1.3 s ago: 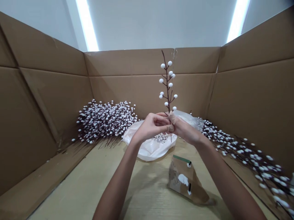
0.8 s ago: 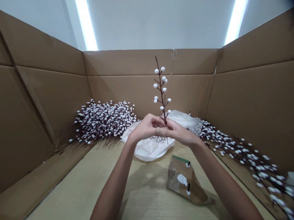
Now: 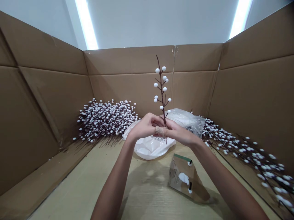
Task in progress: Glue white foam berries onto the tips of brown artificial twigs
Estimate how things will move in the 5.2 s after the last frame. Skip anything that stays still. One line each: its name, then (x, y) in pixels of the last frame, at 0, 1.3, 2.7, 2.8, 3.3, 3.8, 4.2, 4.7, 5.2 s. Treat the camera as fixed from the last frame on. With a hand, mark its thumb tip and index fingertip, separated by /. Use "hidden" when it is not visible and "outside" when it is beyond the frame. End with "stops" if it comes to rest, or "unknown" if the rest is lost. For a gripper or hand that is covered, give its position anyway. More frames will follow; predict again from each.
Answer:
brown twig with white berries: (162, 97) (162, 97) (161, 98) (161, 99) (160, 101) (160, 101) (160, 102) (165, 103) (164, 104)
right hand: (156, 130)/(152, 124) (156, 131)/(151, 124) (155, 131)/(150, 124) (155, 131)/(150, 124) (154, 130)/(149, 124) (154, 131)/(150, 124) (154, 131)/(150, 125) (159, 119)/(150, 122) (161, 119)/(152, 124)

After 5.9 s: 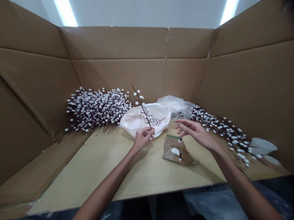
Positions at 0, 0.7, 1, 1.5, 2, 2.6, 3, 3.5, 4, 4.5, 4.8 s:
brown twig with white berries: (144, 110) (157, 117) (158, 117) (156, 117) (153, 118) (154, 118) (154, 118) (153, 116) (159, 118) stops
small black glue applicator stick: (180, 155) (181, 155) (183, 156) (180, 135) (162, 122) (163, 126) (162, 127) (165, 123) (170, 118) stops
left hand: (155, 131)/(155, 132) (159, 140)/(161, 139) (160, 140)/(160, 140) (160, 141)/(160, 140) (158, 140)/(159, 139) (160, 140)/(159, 138) (160, 139)/(159, 138) (159, 140)/(160, 139) (161, 143)/(163, 141) stops
right hand: (180, 127)/(174, 123) (182, 154)/(181, 157) (183, 154)/(182, 154) (183, 136)/(182, 134) (164, 125)/(164, 123) (166, 130)/(164, 128) (165, 130)/(164, 128) (168, 127)/(167, 124) (172, 121)/(172, 119) stops

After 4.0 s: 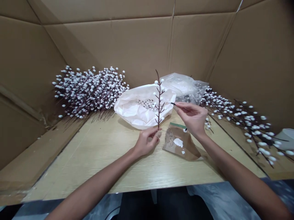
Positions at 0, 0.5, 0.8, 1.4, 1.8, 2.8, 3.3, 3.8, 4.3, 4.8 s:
brown twig with white berries: (159, 103) (161, 102) (161, 102) (162, 104) (168, 107) (169, 107) (169, 106) (170, 107) (178, 113) (178, 113)
small black glue applicator stick: (173, 104) (172, 104) (173, 104) (182, 97) (187, 93) (186, 94) (186, 94) (197, 88) (203, 83) (202, 84)
left hand: (161, 134)/(163, 131) (160, 135)/(163, 131) (160, 135)/(163, 131) (159, 135)/(163, 131) (160, 137)/(164, 135) (160, 138)/(165, 136) (160, 138)/(165, 135) (160, 138)/(165, 137) (162, 141)/(167, 142) (161, 141)/(167, 141)
right hand: (176, 108)/(175, 106) (175, 109)/(174, 106) (176, 109)/(175, 106) (184, 102)/(185, 98) (188, 99)/(190, 95) (187, 99)/(189, 97) (187, 99)/(190, 96) (197, 93)/(200, 90) (203, 88)/(206, 85) (201, 89)/(205, 86)

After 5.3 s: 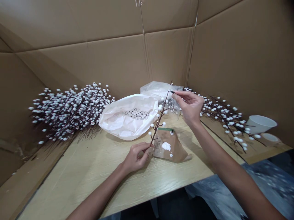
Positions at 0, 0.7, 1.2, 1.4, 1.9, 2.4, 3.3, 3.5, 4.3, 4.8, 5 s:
small black glue applicator stick: (172, 92) (172, 92) (174, 91) (175, 91) (180, 88) (178, 91) (177, 91) (177, 91) (177, 91) (178, 90) (176, 92)
right hand: (173, 96)/(175, 92) (174, 97)/(175, 93) (176, 94)/(177, 92) (178, 92)/(178, 91) (182, 89)/(182, 88) (181, 93)/(180, 91) (181, 94)/(180, 91) (181, 94)/(180, 91) (181, 93)/(180, 91) (181, 92)/(180, 90) (179, 94)/(179, 93)

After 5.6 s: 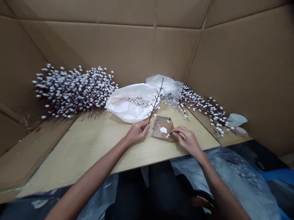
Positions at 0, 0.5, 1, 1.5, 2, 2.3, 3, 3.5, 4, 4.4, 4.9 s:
brown twig with white berries: (156, 103) (157, 103) (156, 100) (151, 100) (151, 99) (151, 100) (152, 100) (152, 100) (150, 99) (143, 98) (134, 87)
left hand: (148, 127)/(151, 125) (149, 128)/(151, 127) (149, 127)/(152, 126) (149, 126)/(152, 124) (149, 126)/(152, 124) (149, 126)/(152, 124) (150, 126)/(152, 124) (149, 126)/(152, 125) (149, 125)/(152, 124) (146, 123)/(148, 122) (139, 117)/(141, 116)
right hand: (176, 133)/(171, 134) (169, 136)/(164, 140) (170, 136)/(163, 139) (170, 134)/(164, 136) (169, 133)/(167, 136) (169, 133)/(167, 136) (171, 132)/(168, 136) (172, 134)/(169, 139) (174, 131)/(166, 129) (149, 113)/(148, 114) (134, 105)/(137, 107)

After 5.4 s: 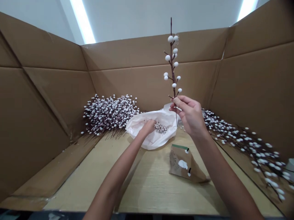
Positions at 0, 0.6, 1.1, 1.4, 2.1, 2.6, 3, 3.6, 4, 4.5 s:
brown twig with white berries: (173, 75) (192, 66) (172, 71) (164, 70) (151, 77) (147, 81) (145, 81) (144, 80) (145, 79) (148, 78)
white foam berry: hidden hidden (161, 111) (154, 105) (157, 105) (159, 107) (160, 108) (161, 108) stops
left hand: (158, 125)/(158, 124) (161, 124)/(159, 121) (159, 114)/(160, 110) (152, 107)/(154, 104) (156, 107)/(157, 104) (158, 108)/(158, 105) (160, 109)/(159, 106) (161, 110)/(161, 105) stops
right hand: (174, 99)/(174, 100) (188, 90)/(188, 94) (176, 99)/(175, 102) (170, 103)/(170, 106) (166, 105)/(168, 109) (165, 108)/(167, 110) (164, 109)/(165, 109) (164, 108)/(163, 109) (165, 107)/(164, 108) (166, 107)/(167, 110)

